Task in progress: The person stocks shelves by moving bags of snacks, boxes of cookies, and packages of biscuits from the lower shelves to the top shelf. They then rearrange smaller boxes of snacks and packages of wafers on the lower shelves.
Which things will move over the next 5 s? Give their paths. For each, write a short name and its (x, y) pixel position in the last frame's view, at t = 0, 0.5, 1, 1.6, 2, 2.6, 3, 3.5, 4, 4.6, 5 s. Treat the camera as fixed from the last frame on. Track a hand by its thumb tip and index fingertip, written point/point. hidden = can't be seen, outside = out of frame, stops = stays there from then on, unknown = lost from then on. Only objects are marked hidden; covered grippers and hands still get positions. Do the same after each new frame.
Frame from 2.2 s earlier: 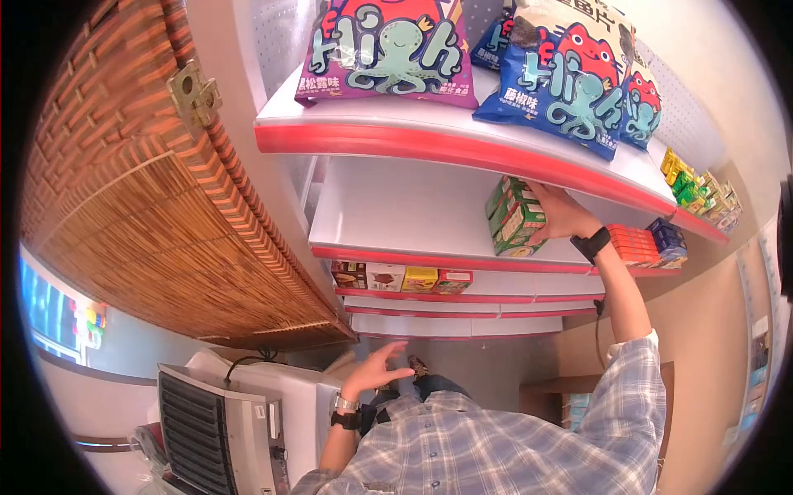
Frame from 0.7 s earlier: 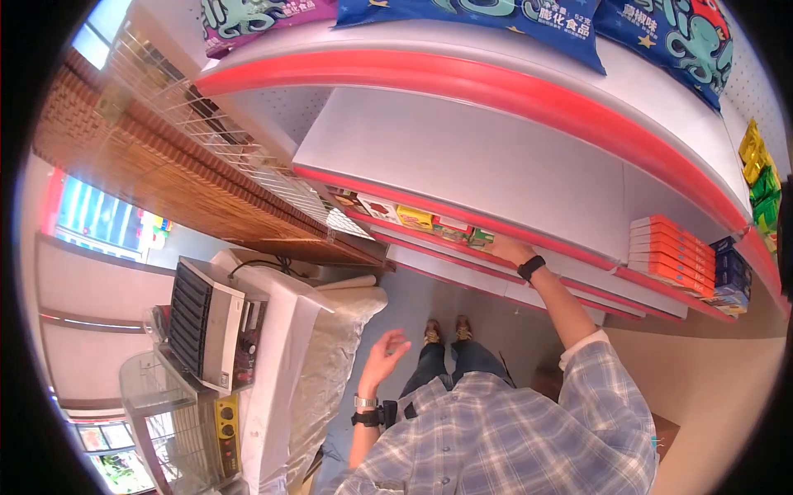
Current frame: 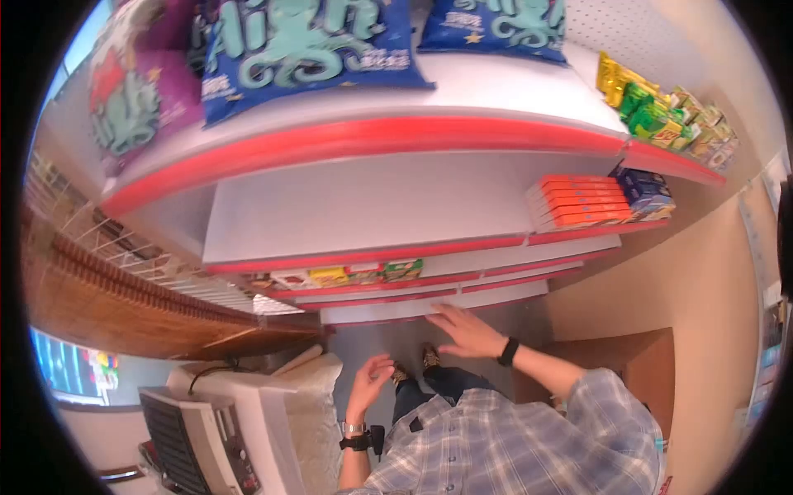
orange snack boxes: (580, 202) (580, 202) (585, 196) (558, 285) (551, 272) (541, 253) (552, 252) stops
dark blue Oreo boxes: (641, 192) (641, 192) (641, 192) (641, 192) (641, 192) (641, 192) (641, 192) (642, 215) (588, 252) (565, 252) (626, 232)
left hand: (395, 371)/(389, 357) (588, 242)/(588, 184) (590, 215)/(594, 165) (566, 300)/(552, 264) (519, 264)/(500, 261) (543, 266)/(525, 258) (547, 277)/(538, 250) (520, 304)/(509, 285) (516, 328)/(512, 315) (510, 333)/(504, 324) (512, 320)/(508, 310)
right hand: (442, 348)/(430, 313) (532, 345)/(535, 322) (581, 324)/(580, 304) (574, 330)/(572, 315) (580, 343)/(579, 328) (589, 326)/(588, 313) (643, 212)/(655, 177) (649, 225)/(655, 188) (591, 263)/(594, 235) (570, 256)/(568, 237) (643, 283)/(633, 256)

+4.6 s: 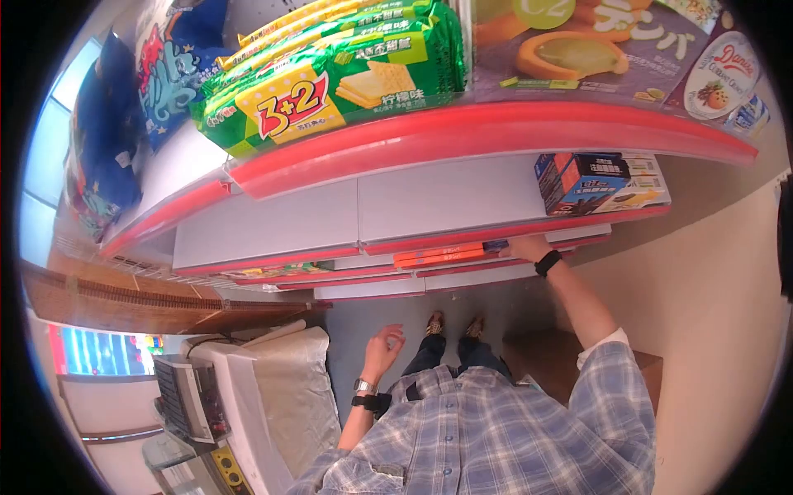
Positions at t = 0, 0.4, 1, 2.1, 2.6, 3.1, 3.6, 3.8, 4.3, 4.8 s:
black and light blue wafer boxes: (582, 183) (582, 183) (585, 190) (516, 241) hidden hidden hidden hidden hidden hidden
white and yellow cookie boxes: (642, 182) (642, 182) (642, 182) (642, 182) (642, 182) (642, 182) (629, 192) (629, 191) (594, 246) (557, 241)
left hand: (403, 339)/(401, 327) (411, 325)/(409, 313) (513, 259)/(511, 222) (515, 247)/(507, 226) (509, 248)/(500, 242) (516, 247)/(516, 230) (511, 246)/(513, 240) (507, 243)/(508, 245) (506, 236)/(513, 240) (530, 247)/(520, 236)
right hand: (501, 254)/(501, 229) (525, 334)/(509, 289) (590, 207)/(583, 139) (529, 236)/(524, 219) (526, 236)/(526, 213) (532, 280)/(535, 255) (629, 211)/(623, 164) (629, 210)/(627, 158) (591, 260)/(594, 228) (560, 235)/(556, 217)

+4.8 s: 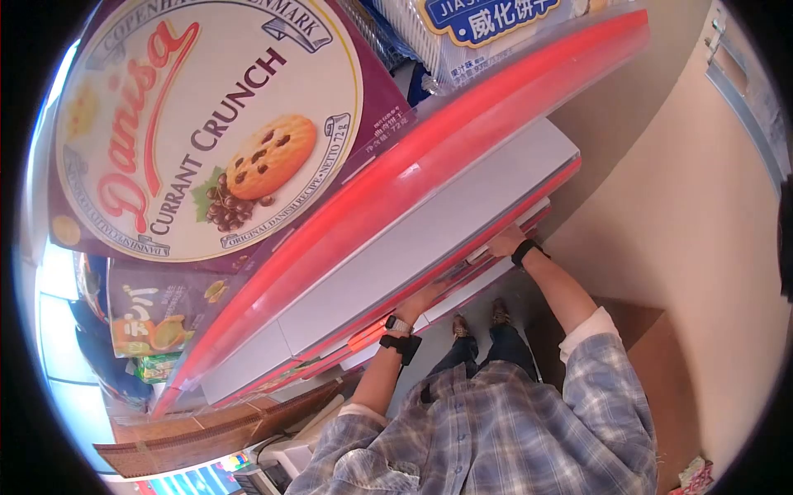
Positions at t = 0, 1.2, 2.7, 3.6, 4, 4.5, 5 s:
white and yellow cookie boxes: (487, 251) (491, 235) hidden hidden hidden hidden hidden
blue squid chip bag: (119, 365) (119, 365) (119, 365) (112, 318) (230, 413) (204, 347) (207, 329)
left hand: (450, 281)/(441, 271) (516, 425)/(521, 411) (273, 471)/(268, 455) (269, 479)/(266, 469) (236, 472)/(230, 460) (254, 467)/(249, 456) (256, 470)/(254, 461)
right hand: (489, 242)/(476, 227) (503, 277)/(512, 275) (219, 441)/(216, 433) (134, 371)/(118, 347) (238, 459)/(216, 443) (196, 396)/(184, 375) (160, 439)/(146, 433)

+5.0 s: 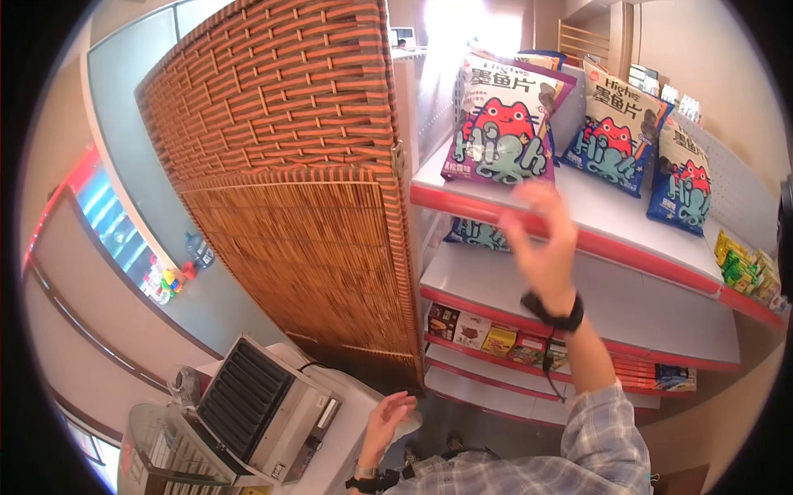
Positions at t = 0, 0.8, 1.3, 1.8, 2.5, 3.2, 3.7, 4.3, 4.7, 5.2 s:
purple squid chip bag: (506, 121) (472, 323) (479, 255) stops
blue squid chip bag: (541, 61) (541, 61) (541, 61) (541, 61) (506, 113) (506, 345) (571, 266) (625, 278) stops
blue squid chip bag: (617, 129) (617, 129) (617, 129) (617, 129) (617, 129) (617, 129) (617, 129) (618, 137) (620, 133) (609, 292)
left hand: (406, 408)/(405, 394) (427, 361)/(417, 327) (451, 363)/(442, 346) (424, 389)/(426, 381) (381, 394)/(386, 388) (425, 402)/(430, 397) (510, 384)/(511, 370) (610, 139)/(590, 117) (601, 131)/(589, 125) (591, 341)/(585, 357)
right hand: (500, 232)/(519, 196) (500, 373)/(515, 329) (490, 293)/(522, 258) (515, 116)/(537, 94) (507, 131)/(534, 136) (531, 390)/(548, 351) (576, 281)/(585, 258) (596, 435)/(597, 423) (612, 424)/(615, 415) (586, 412)/(586, 400)

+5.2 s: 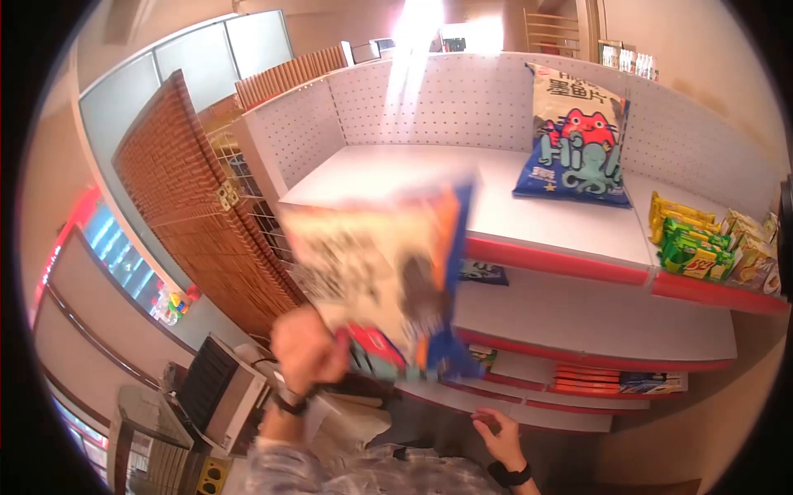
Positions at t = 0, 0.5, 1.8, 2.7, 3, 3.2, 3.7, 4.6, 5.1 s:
blue squid chip bag: (382, 287) (456, 301) (438, 288) stops
blue squid chip bag: (576, 136) (576, 136) (574, 138) (507, 345) (545, 308) (507, 283) (532, 283) stops
green and yellow biscuit packs: (689, 239) (689, 239) (689, 239) (689, 239) (689, 239) (689, 239) (689, 239) (681, 236) (682, 259)
left hand: (344, 335)/(331, 348) (432, 305)/(423, 298) (393, 366)/(396, 361) (407, 369)/(410, 365) (435, 385)/(436, 378) (470, 401)/(471, 391) (501, 406)/(504, 396) (501, 410)/(506, 397) (516, 407)/(522, 395)
right hand: (477, 422)/(480, 408) (465, 335)/(496, 305) (610, 134)/(628, 132) (532, 378)/(535, 379) (578, 292)/(581, 289) (554, 285)/(559, 279) (645, 344)/(661, 294) (683, 277)/(670, 197) (670, 287)/(701, 211)

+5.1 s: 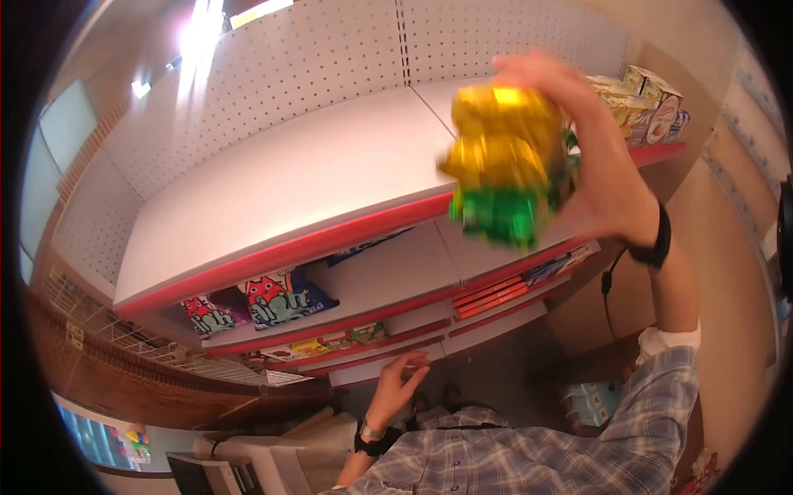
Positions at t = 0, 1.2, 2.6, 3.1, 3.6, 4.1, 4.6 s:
green and yellow biscuit packs: (508, 165) (496, 246) (508, 239) (509, 236) (512, 234) (524, 231) (524, 231)
purple C2 cookie boxes: (619, 109) (619, 109) (625, 101) (576, 218) (547, 223) (600, 204) (600, 204)
left hand: (425, 370)/(424, 355) (495, 272)/(465, 227) (518, 259)/(501, 208) (515, 268)/(504, 215) (515, 268)/(508, 214) (537, 264)/(527, 226) (536, 293)/(525, 267)
right hand: (510, 201)/(512, 89) (523, 267)/(492, 222) (634, 142)/(618, 63) (581, 241)/(560, 196) (557, 249)/(531, 196) (679, 213)/(666, 162) (664, 126)/(643, 74)

